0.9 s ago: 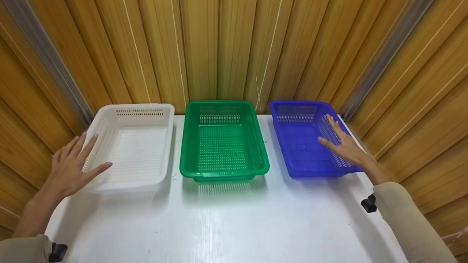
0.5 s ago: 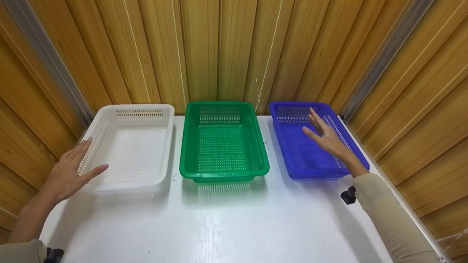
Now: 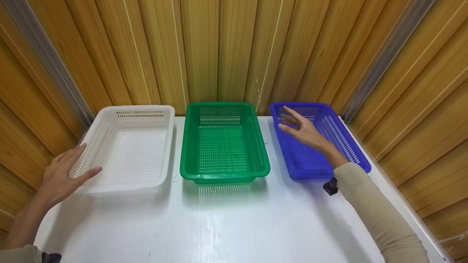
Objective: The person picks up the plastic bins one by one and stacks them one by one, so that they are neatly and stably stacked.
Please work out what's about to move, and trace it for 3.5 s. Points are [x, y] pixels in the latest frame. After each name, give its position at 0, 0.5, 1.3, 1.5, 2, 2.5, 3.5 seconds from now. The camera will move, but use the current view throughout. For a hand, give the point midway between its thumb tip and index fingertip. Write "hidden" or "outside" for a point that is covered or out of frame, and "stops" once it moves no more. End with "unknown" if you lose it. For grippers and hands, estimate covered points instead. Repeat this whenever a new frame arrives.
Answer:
white plastic basket: [129, 150] [129, 150] [129, 150] [129, 150] [129, 149] [128, 148] [128, 129]
left hand: [93, 158] [87, 163] [79, 164] [78, 165] [82, 169] [81, 171] [79, 156]
right hand: [286, 119] [255, 120] [181, 137] [174, 144] [166, 156] [170, 149] [181, 132]

